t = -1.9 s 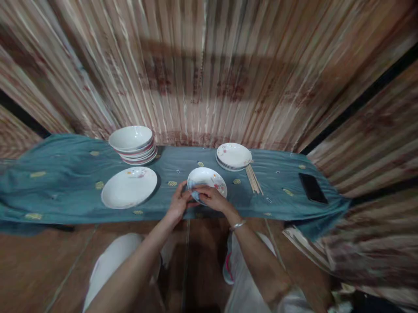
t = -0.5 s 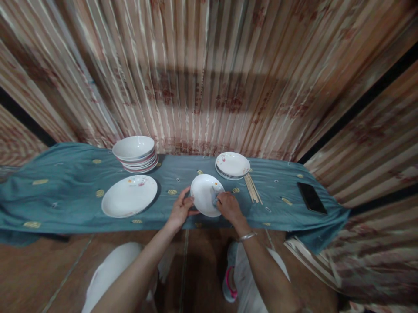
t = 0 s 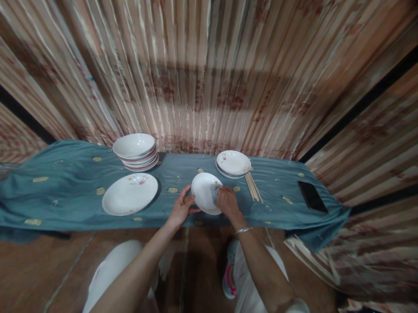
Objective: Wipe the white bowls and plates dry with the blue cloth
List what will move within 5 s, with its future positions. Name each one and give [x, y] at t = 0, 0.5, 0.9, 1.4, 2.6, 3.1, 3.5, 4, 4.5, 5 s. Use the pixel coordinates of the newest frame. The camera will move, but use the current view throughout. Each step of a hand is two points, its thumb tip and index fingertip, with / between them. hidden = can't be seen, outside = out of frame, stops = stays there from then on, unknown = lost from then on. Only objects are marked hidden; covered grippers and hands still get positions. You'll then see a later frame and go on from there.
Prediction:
light blue cloth: [215, 192] [210, 187] [203, 185] [196, 191] [206, 205] [217, 193] [224, 189] [230, 187] [231, 185] [235, 182]
left hand: [198, 195]/[192, 185] [198, 197]/[192, 186] [197, 197]/[192, 187] [196, 197]/[191, 187] [195, 195]/[190, 188] [191, 195]/[188, 189] [191, 200]/[187, 190] [206, 216]/[211, 216] [212, 209]/[217, 211] [212, 206]/[217, 208]
right hand: [218, 193]/[215, 195] [214, 188]/[207, 185] [206, 186]/[202, 181] [200, 189]/[192, 185] [212, 208]/[206, 211] [222, 195]/[218, 194] [229, 187]/[229, 193] [234, 185]/[232, 190] [235, 184]/[232, 187] [238, 182]/[235, 181]

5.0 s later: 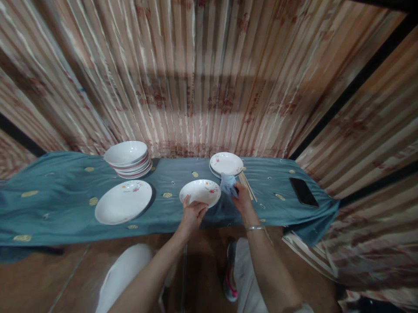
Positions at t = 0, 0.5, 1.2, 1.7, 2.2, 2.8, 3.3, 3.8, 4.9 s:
small white floral dish: [200, 193] [198, 190] [194, 190] [192, 189] [193, 190] [187, 193] stops
light blue cloth: [228, 183] [223, 184] [215, 179] [172, 186] [175, 179] [195, 177] [201, 188] [196, 198] [171, 203]
left hand: [206, 208]/[211, 210] [202, 199]/[204, 200] [183, 187]/[183, 189] [174, 193]/[175, 187] [174, 192]/[177, 184] [172, 195]/[174, 188] [172, 195]/[174, 189] [169, 192]/[176, 186] [167, 195]/[173, 190]
right hand: [231, 183]/[228, 182] [226, 183]/[225, 183] [218, 177]/[215, 179] [170, 195]/[170, 185] [175, 181]/[176, 175] [196, 179]/[194, 174] [199, 195]/[203, 185] [194, 206]/[198, 192] [174, 208]/[168, 201]

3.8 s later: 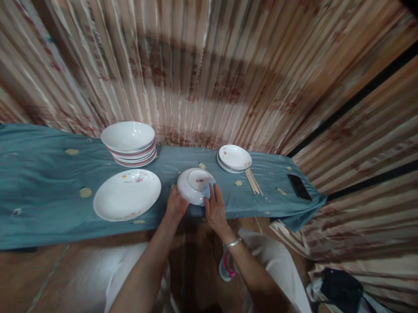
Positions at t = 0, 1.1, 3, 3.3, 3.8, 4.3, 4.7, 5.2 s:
light blue cloth: [208, 190] [182, 195] [190, 167] [197, 166] [208, 169] [213, 174] [214, 178] [214, 183]
right hand: [206, 198]/[210, 184] [186, 201]/[178, 193] [194, 168]/[193, 171] [201, 168]/[197, 172] [209, 173]/[205, 171] [214, 179]/[211, 176] [214, 182]/[212, 178] [213, 190]/[213, 182]

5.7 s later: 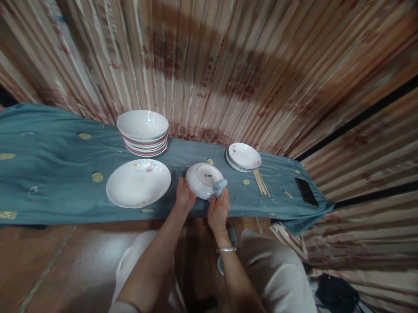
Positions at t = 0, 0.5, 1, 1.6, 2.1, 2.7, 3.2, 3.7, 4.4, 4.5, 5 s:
light blue cloth: [219, 187] [214, 191] [204, 193] [193, 184] [187, 179] [185, 173] [197, 162] [207, 162] [218, 169] [220, 171] [222, 177]
left hand: [182, 177]/[193, 173] [182, 177]/[194, 173] [182, 177]/[194, 171] [182, 178]/[190, 175] [182, 177]/[190, 175] [182, 176]/[193, 171] [181, 176]/[194, 170] [182, 176]/[194, 170] [190, 176]/[195, 173] [194, 177]/[196, 174] [193, 177]/[196, 173]
right hand: [214, 196]/[222, 185] [208, 204]/[217, 191] [206, 209]/[204, 194] [197, 198]/[189, 189] [190, 185]/[184, 183] [190, 171]/[187, 171] [201, 164]/[200, 165] [211, 165]/[208, 165] unknown

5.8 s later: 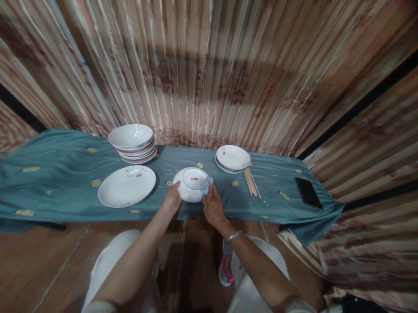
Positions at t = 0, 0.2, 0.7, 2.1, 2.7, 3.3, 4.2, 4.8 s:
light blue cloth: [206, 185] [203, 190] [194, 189] [178, 183] [180, 177] [188, 174] [199, 179] [194, 184]
right hand: [204, 196]/[208, 183] [203, 199]/[205, 185] [196, 199]/[193, 187] [181, 189]/[179, 179] [181, 182]/[181, 174] [190, 178]/[190, 171] [201, 183]/[201, 176] [196, 190]/[195, 182]

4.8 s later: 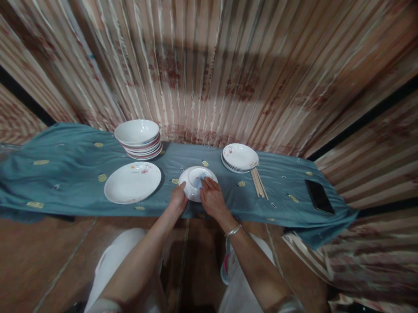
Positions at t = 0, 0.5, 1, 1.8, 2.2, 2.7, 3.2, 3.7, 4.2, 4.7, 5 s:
small white floral dish: [198, 183] [198, 183] [199, 183] [198, 184] [198, 184] [200, 181] [204, 174] [206, 187] stops
light blue cloth: [199, 183] [192, 179] [189, 176] [200, 174] [205, 178] [209, 176] [223, 177] [225, 175] [216, 180] [211, 176] [205, 174]
left hand: [187, 181]/[188, 178] [187, 182]/[188, 179] [186, 182]/[188, 180] [186, 182]/[189, 179] [188, 181]/[190, 179] [197, 180]/[192, 175] [206, 189]/[209, 182] [200, 206]/[210, 208] [198, 198]/[193, 181] [192, 199]/[190, 186] [192, 200]/[191, 184]
right hand: [201, 189]/[200, 180] [194, 188]/[193, 180] [192, 182]/[191, 175] [203, 180]/[201, 173] [207, 183]/[205, 176] [213, 183]/[209, 175] [223, 177]/[219, 179] [229, 179]/[225, 175] [220, 184]/[217, 183] [214, 180]/[212, 176] [207, 181]/[205, 173]

